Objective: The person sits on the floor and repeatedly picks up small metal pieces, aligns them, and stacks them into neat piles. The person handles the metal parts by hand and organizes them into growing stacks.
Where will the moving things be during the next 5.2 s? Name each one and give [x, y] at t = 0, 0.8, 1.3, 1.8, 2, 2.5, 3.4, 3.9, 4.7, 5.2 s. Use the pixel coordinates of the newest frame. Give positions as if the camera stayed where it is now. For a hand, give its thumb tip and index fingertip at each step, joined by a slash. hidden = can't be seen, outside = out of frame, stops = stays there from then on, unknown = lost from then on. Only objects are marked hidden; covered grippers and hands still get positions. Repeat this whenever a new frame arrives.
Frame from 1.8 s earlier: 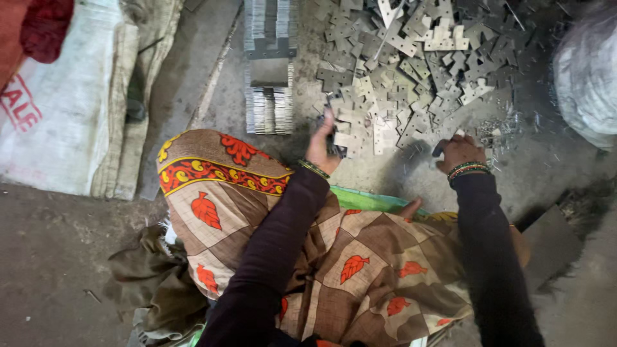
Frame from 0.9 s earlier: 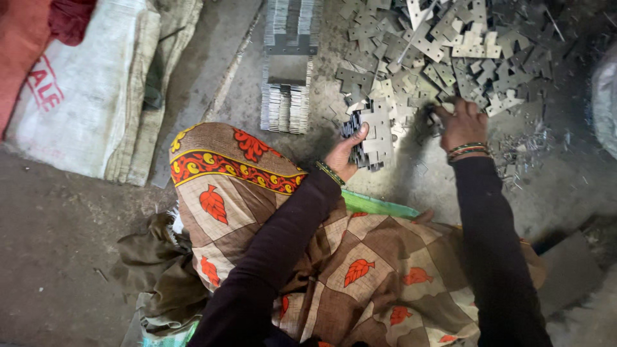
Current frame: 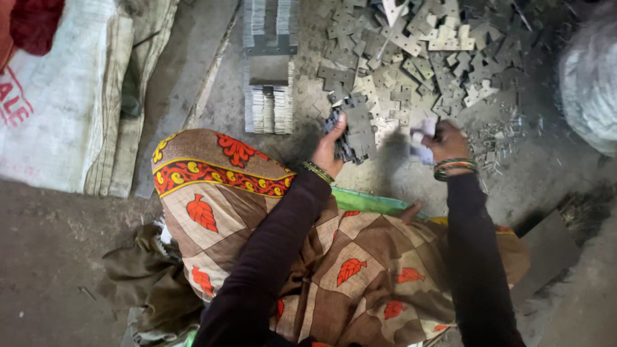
bunch of notched metal hinge plates: [353, 130] [343, 125] [339, 120] [333, 113] [336, 114] [335, 114] [341, 116] [342, 121] [338, 114] [344, 118]
left hand: [341, 117]/[352, 112] [323, 115]/[336, 110] [316, 111]/[328, 102] [308, 108]/[322, 99] [309, 109]/[325, 100] [303, 108]/[321, 97] [319, 109]/[333, 100] [319, 110]/[333, 103] [313, 111]/[333, 99] [323, 112]/[338, 105]
right hand: [419, 136]/[432, 130] [395, 115]/[405, 97] [402, 106]/[408, 103] [373, 115]/[381, 106] [406, 115]/[413, 106] [365, 139]/[368, 122] [376, 105]/[371, 104] [374, 96]/[375, 85] [413, 164]/[403, 139] [353, 119]/[372, 101]

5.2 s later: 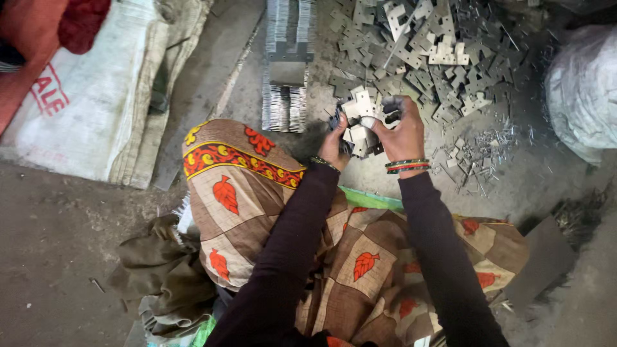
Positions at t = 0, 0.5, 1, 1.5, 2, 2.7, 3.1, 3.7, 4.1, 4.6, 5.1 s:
bunch of notched metal hinge plates: [362, 120] [354, 119] [361, 124] [364, 144] [353, 153] [350, 156] [352, 151] [356, 152] [361, 145] [314, 57] [260, 45]
left hand: [341, 116]/[354, 112] [334, 115]/[346, 104] [346, 113]/[356, 105] [349, 120]/[372, 127] [366, 154]/[319, 122] [338, 172]/[334, 121] [344, 174]/[337, 119] [348, 170]/[340, 124] [348, 166]/[344, 125] [299, 100]/[291, 34] [268, 72]/[248, 22]
right hand: [373, 119]/[391, 103] [355, 146]/[356, 126] [418, 144]/[421, 130] [358, 160]/[379, 136] [356, 169]/[362, 132] [342, 172]/[369, 130] [349, 158]/[374, 122] [347, 167]/[376, 129] [357, 163]/[377, 119] [315, 93]/[328, 22] [264, 64]/[266, 19]

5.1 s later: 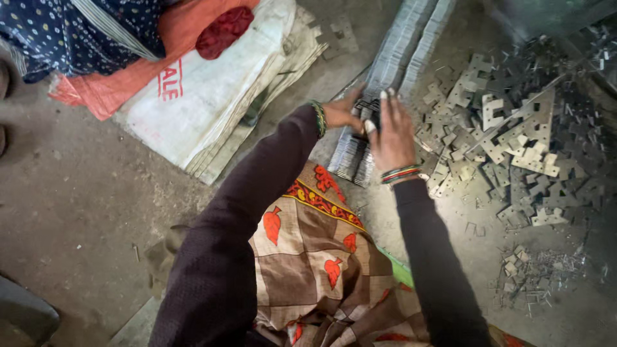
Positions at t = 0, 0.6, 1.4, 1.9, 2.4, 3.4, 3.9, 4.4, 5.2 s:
bunch of notched metal hinge plates: [371, 114] [374, 111] [383, 119] [388, 127] [389, 126] [357, 149] hidden hidden hidden
long flat sheet-metal strip: [24, 314] [24, 314] [24, 314] [24, 314] [24, 314] [24, 314] [24, 314] outside [154, 161]
left hand: [364, 133]/[360, 86] [368, 92]/[371, 96] [367, 84]/[370, 85] [383, 95]/[370, 85] [376, 138]/[386, 92] [321, 167]/[319, 119] [129, 310]/[95, 302] outside/[70, 346] [85, 252]/[4, 256]
right hand: [367, 130]/[385, 96] [367, 126]/[378, 103] [427, 112]/[420, 105] [426, 123]/[416, 108] [391, 145]/[415, 125] [449, 241]/[454, 218] [380, 202]/[386, 185] [391, 199]/[398, 179] [463, 228]/[476, 205]

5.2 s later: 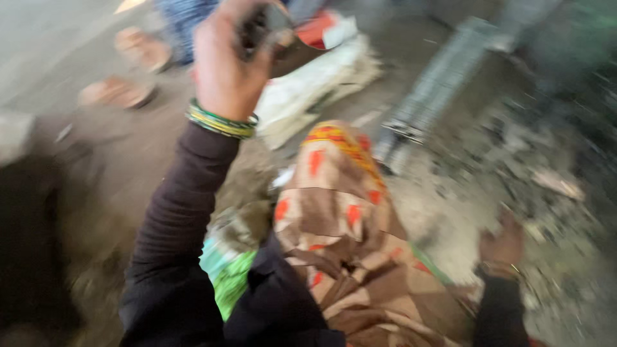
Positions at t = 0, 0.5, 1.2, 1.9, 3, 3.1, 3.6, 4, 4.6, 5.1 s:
long flat sheet-metal strip: [289, 50] [494, 65] [469, 81] [447, 119] stops
left hand: [276, 38]/[268, 7] [445, 122]/[456, 120] [452, 123]/[463, 116] [440, 212]/[443, 202] [474, 223]/[494, 213] [473, 222]/[493, 214] [475, 223]/[491, 216] [473, 224]/[490, 216] [472, 219]/[492, 199] [471, 216]/[475, 215]
right hand: [485, 230]/[502, 209] [470, 240]/[478, 223] [462, 235]/[467, 218] [477, 137]/[498, 116] [445, 242]/[450, 231] [443, 243]/[449, 233] [439, 240]/[447, 235] [439, 240]/[447, 231] [467, 245]/[470, 238] [537, 248]/[542, 234]

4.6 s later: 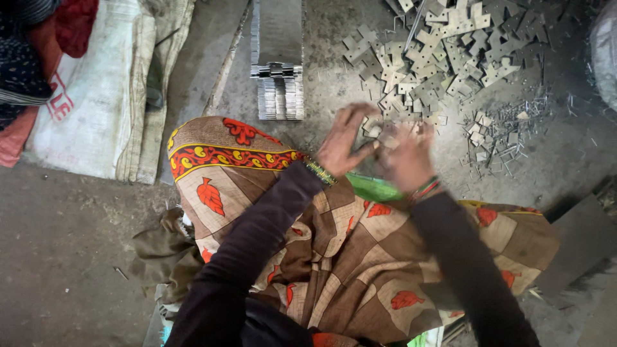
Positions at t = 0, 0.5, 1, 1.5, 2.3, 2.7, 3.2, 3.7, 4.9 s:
bunch of notched metal hinge plates: hidden [368, 124] [348, 98] [328, 93] [310, 95] [340, 104] [331, 108] [356, 132] [353, 114]
left hand: [372, 142]/[376, 111] [374, 122]/[377, 114] [347, 87]/[360, 84] [330, 89]/[337, 93] [319, 88]/[321, 89] [331, 88]/[349, 106] [336, 101]/[346, 109] [355, 98]/[370, 118] [356, 94]/[368, 105]
right hand: [388, 152]/[386, 143] [448, 99]/[445, 80] [415, 48]/[451, 18] [370, 49]/[357, 30] [373, 58]/[351, 36] [370, 98]/[353, 85] [385, 134]/[388, 113] [439, 123]/[441, 104] [423, 116]/[443, 96]

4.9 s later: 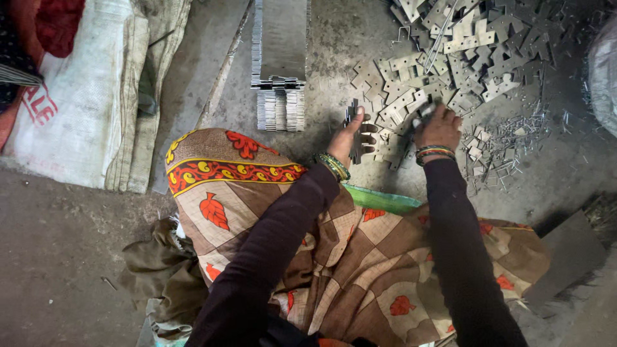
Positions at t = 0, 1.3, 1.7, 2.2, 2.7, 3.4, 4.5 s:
bunch of notched metal hinge plates: [355, 130] [354, 132] [356, 129] [345, 123] [351, 132] [337, 124] [362, 133]
left hand: [359, 111]/[369, 120] [345, 105]/[369, 118] [345, 106]/[367, 116] [343, 105]/[359, 112] [346, 109]/[363, 121] [336, 106]/[351, 116] [356, 108]/[376, 120]
right hand: [422, 129]/[441, 111] [419, 151]/[414, 132] [412, 118]/[395, 101] [410, 119]/[397, 101] [395, 143]/[401, 121] [387, 171]/[389, 146] [406, 96]/[399, 85]

